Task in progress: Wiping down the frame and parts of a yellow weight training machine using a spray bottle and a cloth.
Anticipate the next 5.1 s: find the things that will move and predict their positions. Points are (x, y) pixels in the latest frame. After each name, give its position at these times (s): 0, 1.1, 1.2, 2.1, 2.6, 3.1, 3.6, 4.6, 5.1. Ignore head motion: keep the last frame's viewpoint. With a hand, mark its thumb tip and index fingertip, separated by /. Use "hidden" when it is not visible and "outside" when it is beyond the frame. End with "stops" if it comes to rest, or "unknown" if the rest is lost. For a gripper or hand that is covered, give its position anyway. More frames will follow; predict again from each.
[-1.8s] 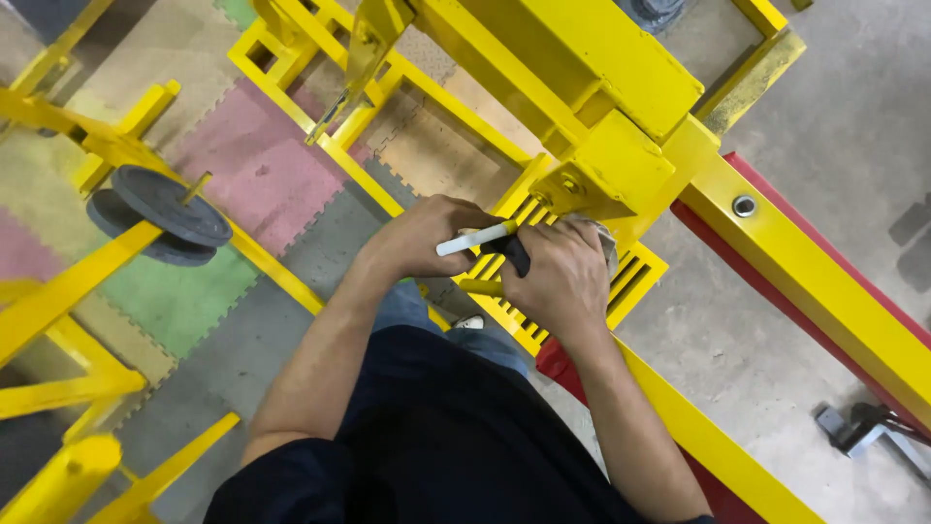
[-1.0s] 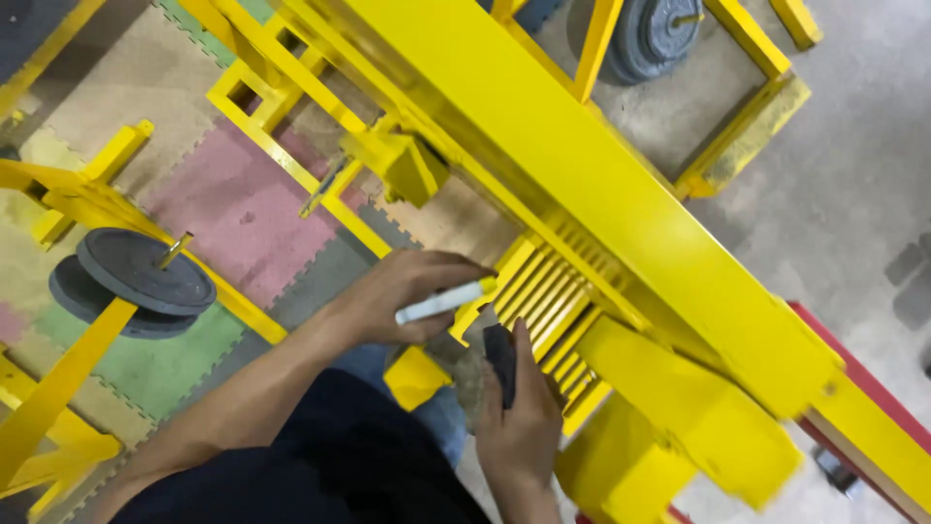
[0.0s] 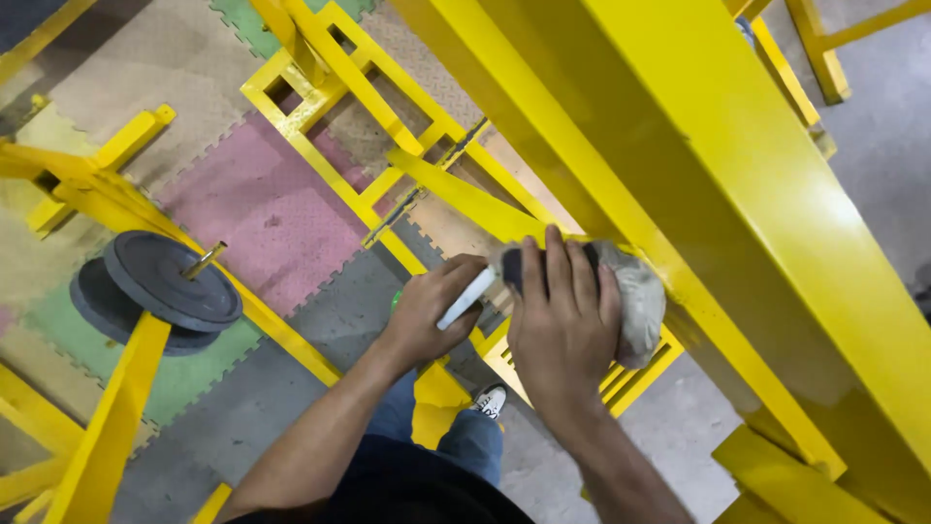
green spray bottle with white and yellow nozzle: (444, 303) (389, 285) (387, 284) (326, 220) (333, 221) (350, 228) (347, 231) (375, 209) (371, 203)
grey and black cleaning cloth: (589, 291) (464, 237) (462, 236) (503, 190) (436, 160) (429, 152) (396, 195) (440, 138) (455, 144)
left hand: (476, 313)/(488, 267) (412, 277)/(419, 252) (410, 276)/(417, 249) (348, 215)/(357, 190) (355, 218)/(363, 195) (368, 222)/(374, 200) (361, 224)/(361, 202) (394, 196)/(395, 179) (388, 194)/(388, 176)
right hand: (519, 288)/(531, 243) (443, 251)/(440, 215) (439, 251)/(439, 214) (472, 209)/(466, 179) (423, 170)/(421, 151) (417, 172)/(405, 153) (387, 208)/(388, 196) (440, 149)/(435, 121) (440, 160)/(453, 130)

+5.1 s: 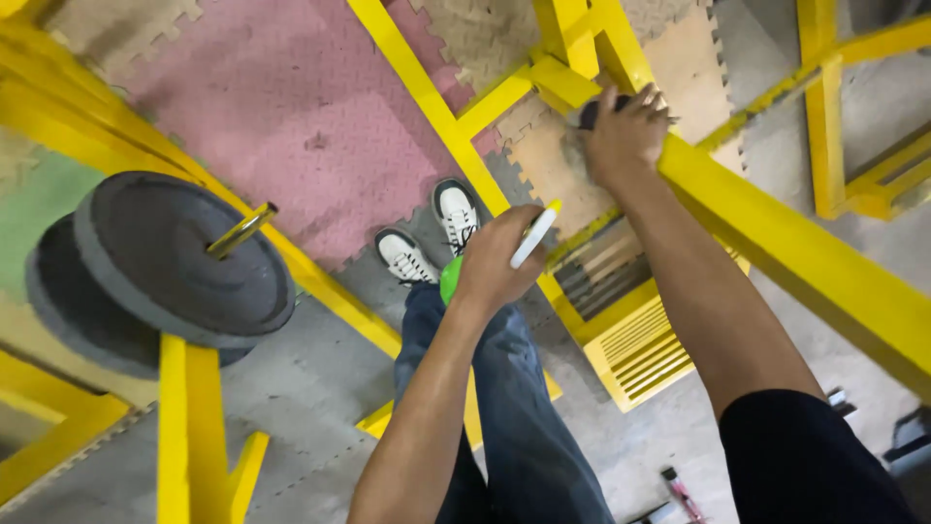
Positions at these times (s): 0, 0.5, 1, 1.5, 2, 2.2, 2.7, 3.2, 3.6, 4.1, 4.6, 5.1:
green spray bottle with white and yellow nozzle: (503, 255) (497, 234) (485, 224) (483, 227) (494, 172) (496, 142) (490, 119) (483, 101) (482, 96) (487, 92) (450, 86) (298, 216)
grey and black cleaning cloth: (614, 114) (593, 76) (644, 120) (631, 125) (641, 65) (617, 58) outside outside outside outside (536, 10) (320, 107)
left hand: (538, 247)/(543, 212) (530, 228)/(530, 193) (518, 214)/(515, 177) (515, 214)/(514, 177) (526, 153)/(523, 120) (527, 118)/(519, 81) (517, 103)/(506, 49) (517, 77)/(501, 20) (515, 69)/(506, 17) (522, 65)/(510, 12) (477, 54)/(450, 12) (288, 193)/(259, 181)
right hand: (581, 134)/(616, 84) (563, 104)/(564, 66) (611, 145)/(604, 116) (602, 154)/(601, 109) (641, 45)/(646, 50) (629, 44)/(639, 30) outside (597, 15)/outside (585, 24)/outside outside (548, 30)/outside (325, 90)/(301, 86)

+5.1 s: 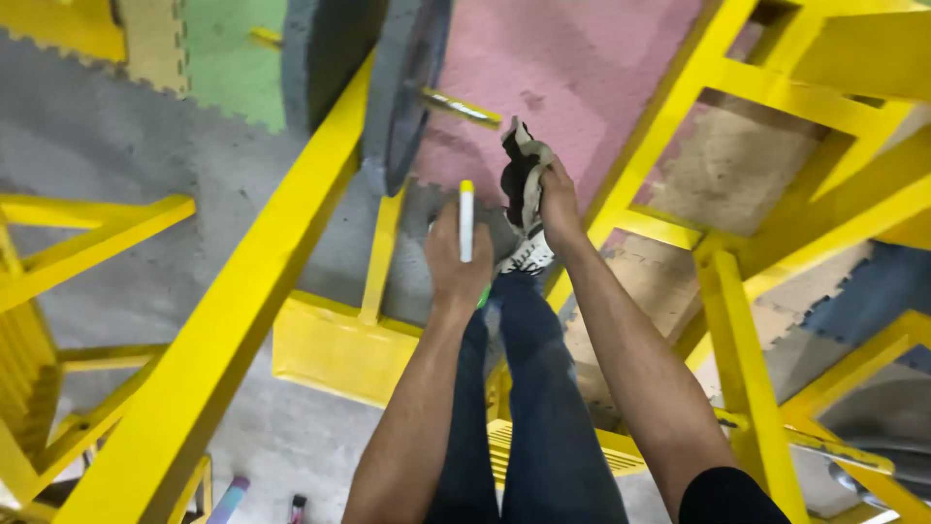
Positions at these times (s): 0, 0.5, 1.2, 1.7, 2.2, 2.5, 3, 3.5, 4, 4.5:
green spray bottle with white and yellow nozzle: (467, 247) (370, 229) (317, 214) (323, 212) (322, 215) (322, 213) (331, 215) (335, 223) (337, 210) (353, 205)
grey and black cleaning cloth: (522, 175) (435, 167) (356, 80) (373, 144) (350, 32) (366, 119) (383, 51) (376, 157) (401, 117) (405, 76)
left hand: (478, 228)/(465, 198) (385, 208)/(373, 191) (329, 196)/(314, 161) (333, 196)/(315, 151) (337, 192)/(302, 142) (336, 196)/(296, 145) (343, 201)/(319, 148) (345, 207)/(333, 170) (351, 194)/(337, 155) (364, 190)/(348, 147)
right hand: (540, 171)/(524, 150) (457, 161)/(444, 138) (376, 43)/(351, 26) (382, 141)/(375, 128) (352, 2)/outside (377, 113)/(363, 109) (373, 33)/(360, 45) (379, 170)/(372, 168) (386, 120)/(381, 118) (389, 98)/(390, 78)

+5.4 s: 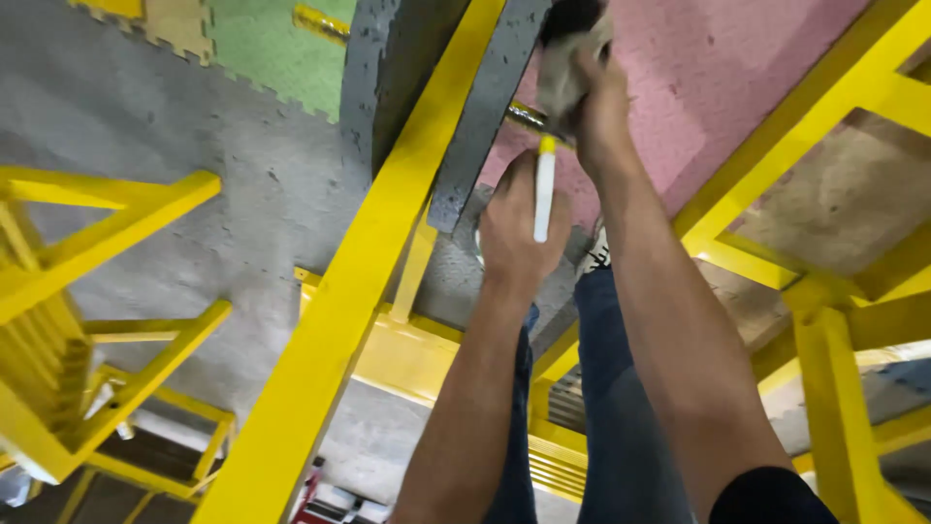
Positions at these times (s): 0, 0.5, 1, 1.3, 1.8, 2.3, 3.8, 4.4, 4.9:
green spray bottle with white and yellow nozzle: (535, 211) (524, 198) (528, 209) (536, 206) (586, 227) (628, 220) (575, 135) (588, 148) (631, 113)
grey and black cleaning cloth: (569, 58) (517, 77) (536, 52) (543, 66) (632, 160) (667, 138) outside outside outside
left hand: (551, 191)/(540, 149) (546, 187)/(528, 141) (553, 187)/(546, 148) (558, 190)/(552, 141) (612, 199)/(597, 155) (655, 192)/(658, 134) (603, 101)/(600, 58) (614, 109)/(608, 60) (670, 81)/(673, 2)
right hand: (566, 65)/(554, 58) (513, 43)/(485, 55) (531, 37)/(508, 66) (558, 80)/(543, 85) (652, 155)/(633, 155) (694, 141)/(666, 139) outside outside outside

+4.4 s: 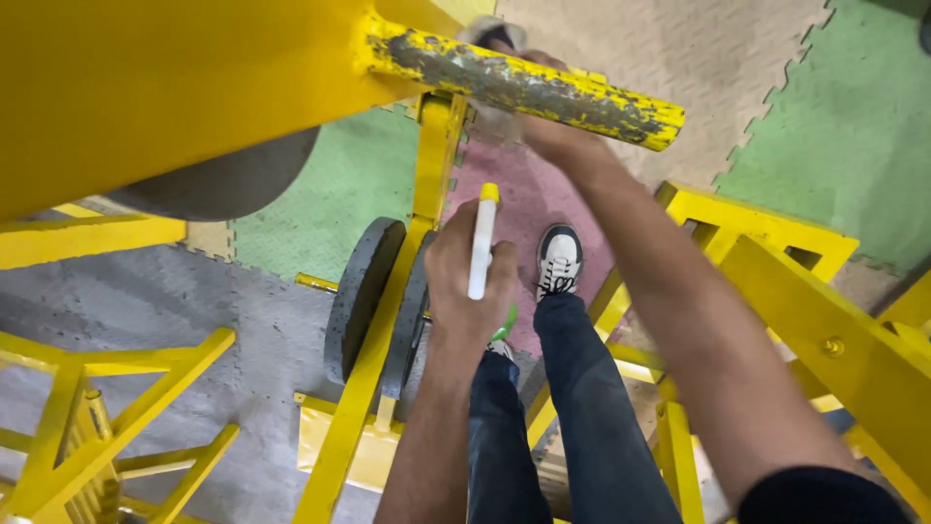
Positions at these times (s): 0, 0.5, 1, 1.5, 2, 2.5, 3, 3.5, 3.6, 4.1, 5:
green spray bottle with white and yellow nozzle: (484, 269) (488, 258) (495, 262) (479, 267) (487, 259) (478, 272) (491, 266) (477, 290) (471, 307) (457, 389) (380, 368)
grey and black cleaning cloth: (495, 55) (653, 23) (501, 17) (608, 26) (546, 59) (490, 42) (477, 77) (491, 86) (500, 74) (446, 30) (459, 86)
left hand: (498, 241)/(490, 207) (511, 235)/(501, 189) (512, 232)/(501, 181) (490, 239)/(485, 193) (499, 232)/(493, 188) (500, 241)/(490, 209) (512, 237)/(503, 199) (494, 253)/(489, 230) (490, 270)/(480, 240) (476, 349)/(453, 289) (388, 330)/(381, 294)
right hand: (509, 85)/(500, 52) outside (504, 42)/outside (581, 64)/outside (527, 107)/(499, 58) (514, 40)/(492, 25) (485, 66)/(476, 61) (502, 79)/(497, 35) (528, 57)/(511, 18) (447, 54)/outside (475, 71)/(432, 67)

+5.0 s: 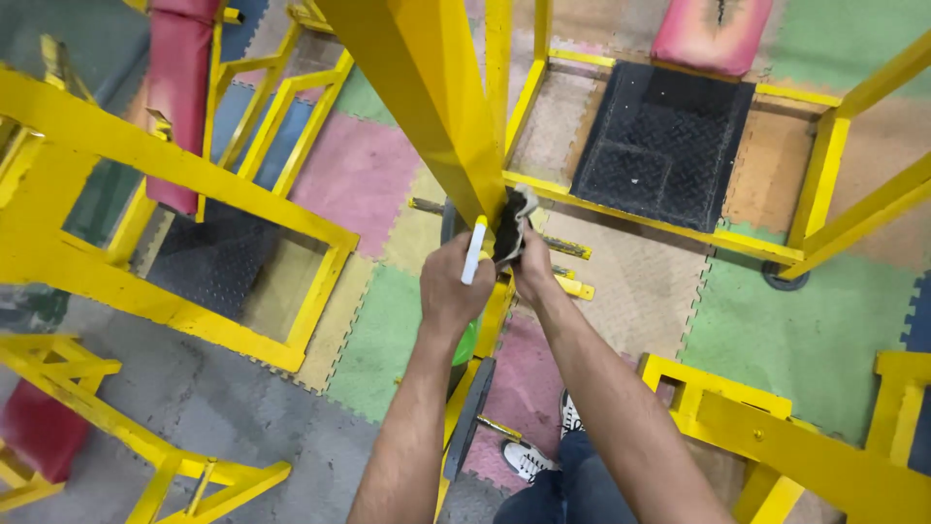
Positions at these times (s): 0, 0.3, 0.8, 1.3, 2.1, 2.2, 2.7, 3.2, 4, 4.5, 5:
green spray bottle with white and yellow nozzle: (468, 284) (462, 297) (471, 305) (464, 316) (442, 330) (438, 335) (431, 350) (437, 344) (574, 386) (659, 470) outside
grey and black cleaning cloth: (512, 224) (484, 164) (485, 250) (485, 248) (466, 284) (467, 285) (447, 286) (471, 270) (628, 368) (775, 514) outside
left hand: (482, 258)/(481, 248) (470, 270)/(462, 242) (476, 278)/(474, 269) (467, 287)/(463, 278) (442, 304)/(432, 292) (439, 309)/(427, 298) (430, 323)/(421, 311) (439, 316)/(434, 305) (602, 371)/(608, 353) (695, 482)/(691, 478) outside
right hand: (521, 219)/(502, 215) (504, 161)/(484, 142) (488, 235)/(467, 248) (484, 256)/(487, 238) (466, 253)/(457, 270) (462, 253)/(461, 270) (444, 254)/(441, 252) (458, 262)/(453, 268) (648, 350)/(631, 350) outside/(807, 516) outside

